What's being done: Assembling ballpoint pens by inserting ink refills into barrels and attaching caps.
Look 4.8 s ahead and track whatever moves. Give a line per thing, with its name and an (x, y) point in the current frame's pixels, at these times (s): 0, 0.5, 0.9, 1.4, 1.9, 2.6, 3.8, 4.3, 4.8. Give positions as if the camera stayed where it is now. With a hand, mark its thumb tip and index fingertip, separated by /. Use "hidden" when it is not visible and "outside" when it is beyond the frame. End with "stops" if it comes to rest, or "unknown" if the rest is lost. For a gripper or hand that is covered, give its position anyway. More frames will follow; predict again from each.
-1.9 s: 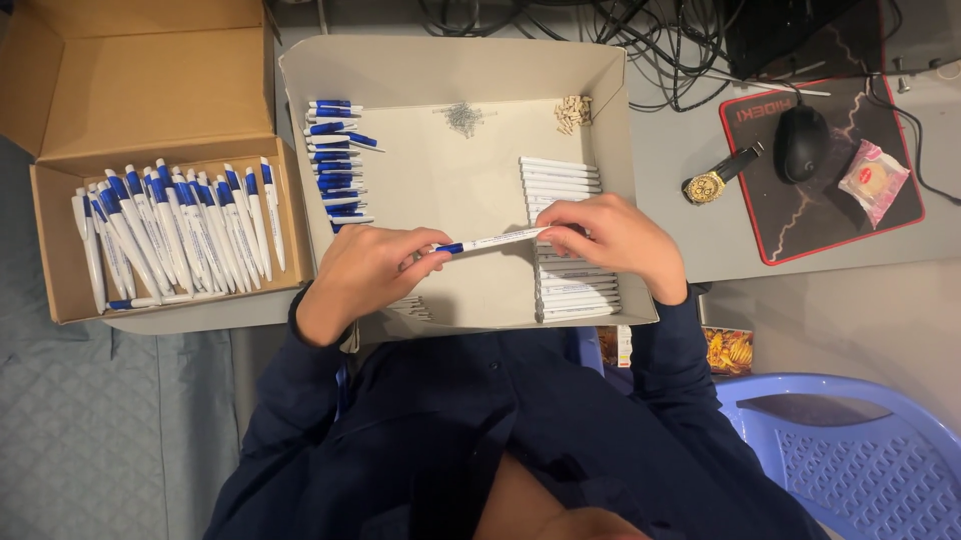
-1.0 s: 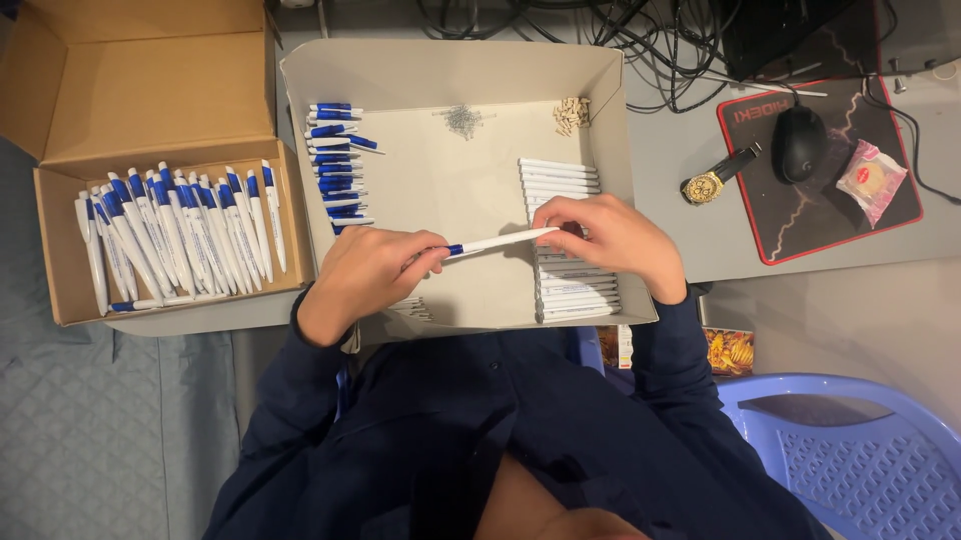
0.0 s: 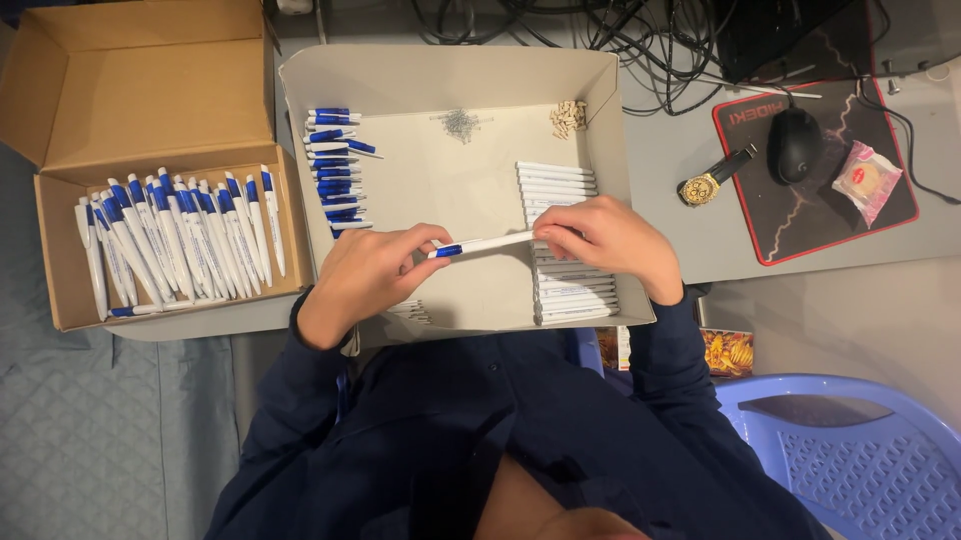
right hand: (538, 227)/(548, 248) (542, 234)/(538, 234) (542, 237)/(536, 231) (543, 236)/(535, 229) (540, 225)/(552, 248) (543, 229)/(541, 235) (544, 227)/(541, 240) (542, 228)/(541, 240) (542, 233)/(535, 231)

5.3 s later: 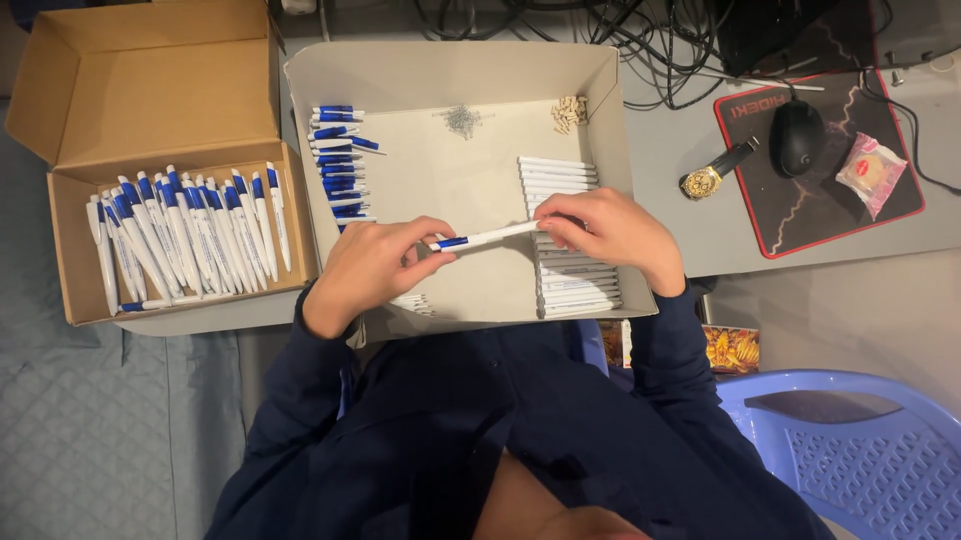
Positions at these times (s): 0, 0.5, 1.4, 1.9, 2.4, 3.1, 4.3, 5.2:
blue and white pen cap: (449, 243) (450, 245) (444, 247) (443, 247) (440, 246) (441, 242) (442, 243) (372, 231)
left hand: (439, 258)/(450, 236) (441, 254)/(448, 246) (434, 254)/(444, 248) (431, 255)/(443, 248) (438, 260)/(444, 236) (437, 250)/(443, 244) (436, 255)/(442, 241) (366, 241)/(374, 209)
right hand: (545, 218)/(543, 229) (543, 224)/(538, 229) (537, 233)/(530, 228) (533, 234)/(528, 225) (533, 232)/(531, 235) (537, 230)/(533, 235) (538, 230)/(532, 231) (541, 223)/(531, 224)

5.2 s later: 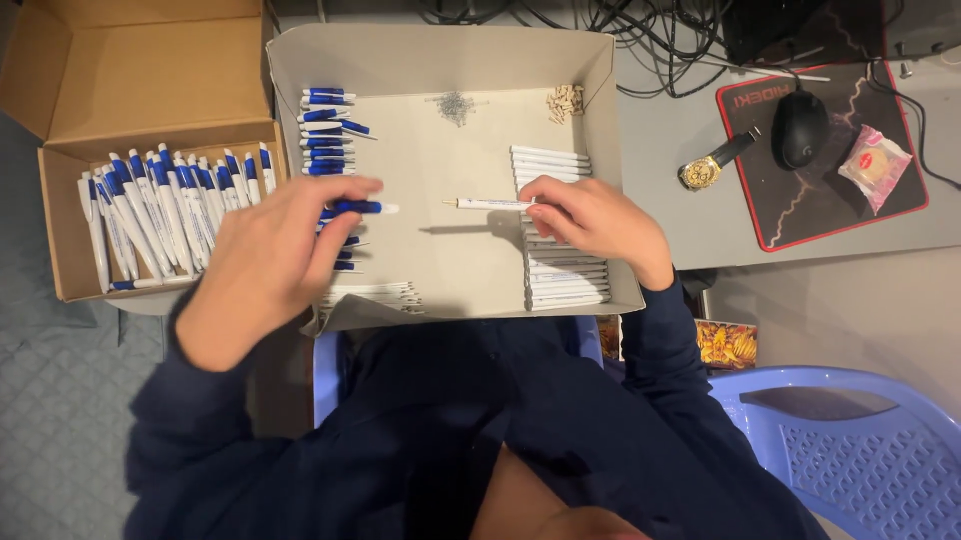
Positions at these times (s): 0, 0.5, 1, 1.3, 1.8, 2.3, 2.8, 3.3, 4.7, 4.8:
blue and white pen cap: (360, 207) (345, 121) (337, 100) (333, 91) stops
small beige pen plug: (451, 201) (451, 203) (450, 212) (448, 216) (447, 216) (448, 214) (447, 219) (451, 230) (442, 229) (437, 224)
left hand: (355, 218)/(363, 185) (353, 133)/(348, 117) (292, 110)/(302, 128) (285, 120)/(298, 143) (321, 222)/(329, 232) (318, 227)/(331, 231) (353, 226)/(360, 222) (465, 234)/(462, 223) (452, 229)/(447, 232) (446, 226)/(444, 228)
right hand: (536, 207)/(526, 208) (536, 208)/(528, 205) (534, 212)/(529, 209) (532, 214)/(526, 211) (533, 211)/(525, 213) (533, 210)/(525, 212) (531, 213)/(526, 215) (529, 214)/(527, 217) (504, 227)/(479, 225) (506, 225)/(478, 223)

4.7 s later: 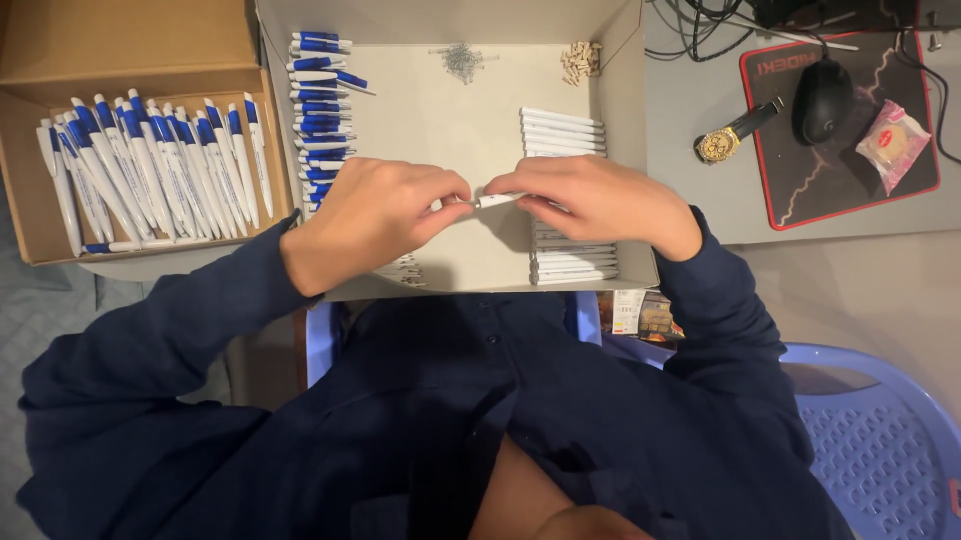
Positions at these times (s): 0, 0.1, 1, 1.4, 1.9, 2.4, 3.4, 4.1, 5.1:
white pen barrel: (514, 197) (515, 195) (531, 185) (530, 195) (528, 195) (532, 192) (547, 202) (549, 206) (536, 77)
thin white ink refill: hidden hidden hidden hidden hidden (506, 192) (499, 211) (456, 222) hidden
left hand: (461, 202)/(455, 205) (455, 199)/(452, 201) (516, 66)/(507, 53) (549, 50)/(561, 61) (568, 49)/(582, 49) (488, 213)/(483, 197) (463, 213)/(436, 225) (408, 222)/(381, 227) (314, 226)/(332, 240)
right hand: (518, 201)/(490, 198) (519, 199)/(490, 196) (538, 191)/(510, 184) (538, 198)/(503, 193) (536, 198)/(503, 190) (534, 196)/(525, 199) (523, 201)/(531, 211) (526, 204)/(525, 215) (527, 83)/(509, 75)

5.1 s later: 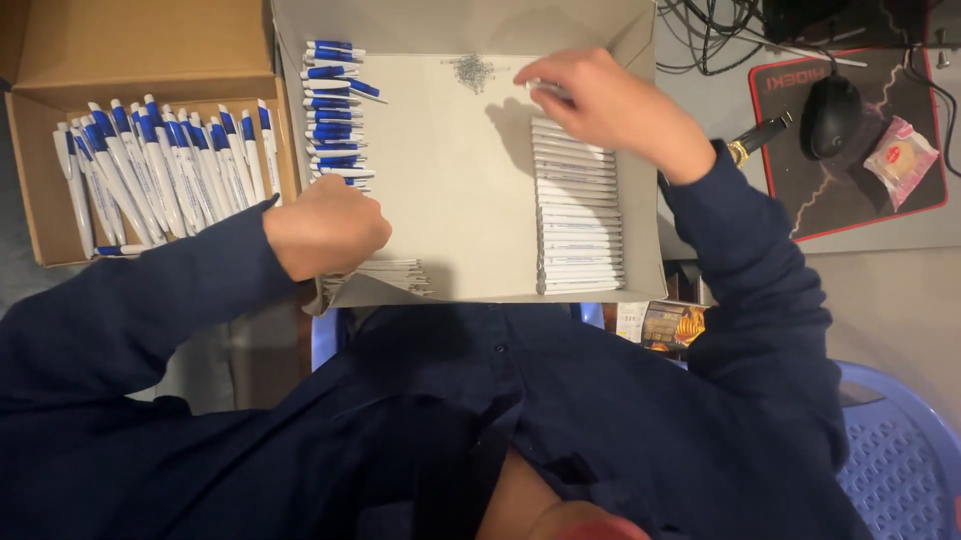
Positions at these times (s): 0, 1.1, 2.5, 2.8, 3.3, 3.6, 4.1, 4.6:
white pen barrel: (547, 85) (513, 41) hidden hidden hidden hidden hidden hidden
white ballpoint pen with blue cap: hidden hidden hidden hidden hidden hidden (189, 157) (328, 162)
left hand: (323, 229)/(340, 243) (364, 237)/(313, 245) (229, 197)/(207, 180) (217, 189)/(196, 176) (207, 173)/(195, 169) (202, 175)/(196, 178) (182, 165)/(181, 168) (346, 178)/(329, 155)
right hand: (537, 91)/(519, 83) (508, 45)/(495, 46) (564, 204)/(563, 199) (566, 206)/(559, 199) (569, 203)/(569, 196) (612, 152)/(588, 156) (636, 141)/(615, 140) (597, 149)/(581, 131)

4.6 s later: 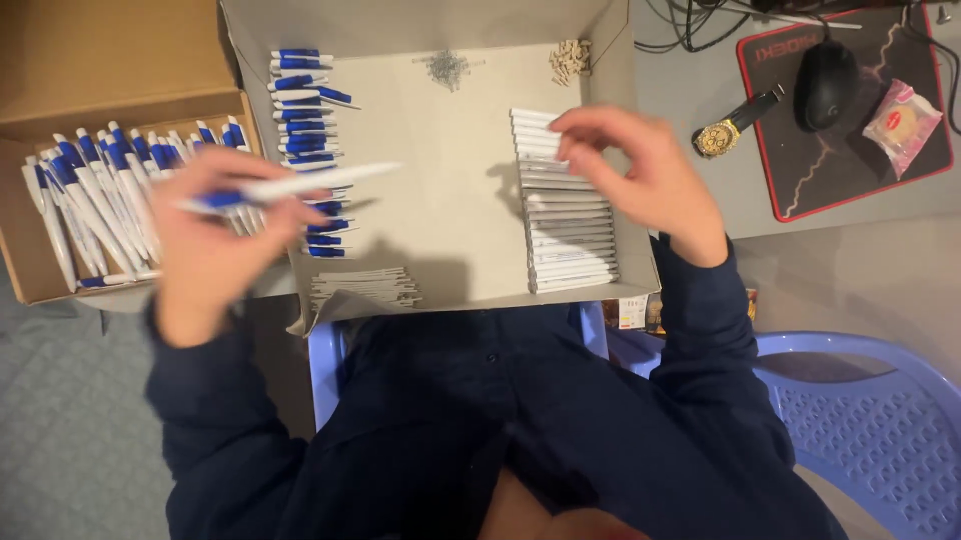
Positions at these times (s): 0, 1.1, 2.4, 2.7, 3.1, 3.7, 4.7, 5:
white ballpoint pen with blue cap: (291, 186) (470, 209) (476, 216) stops
left hand: (313, 201)/(291, 179) (414, 226)/(431, 206) (424, 231)/(439, 209) (420, 228)/(436, 210) (418, 227)/(437, 215) (420, 227)/(441, 216) stops
right hand: (571, 149)/(553, 131) (530, 209)/(528, 223) (531, 198)/(551, 224) (529, 199)/(527, 217) (532, 204)/(523, 212) (531, 211)/(528, 210) (535, 197)/(535, 214) (531, 199)/(528, 214)

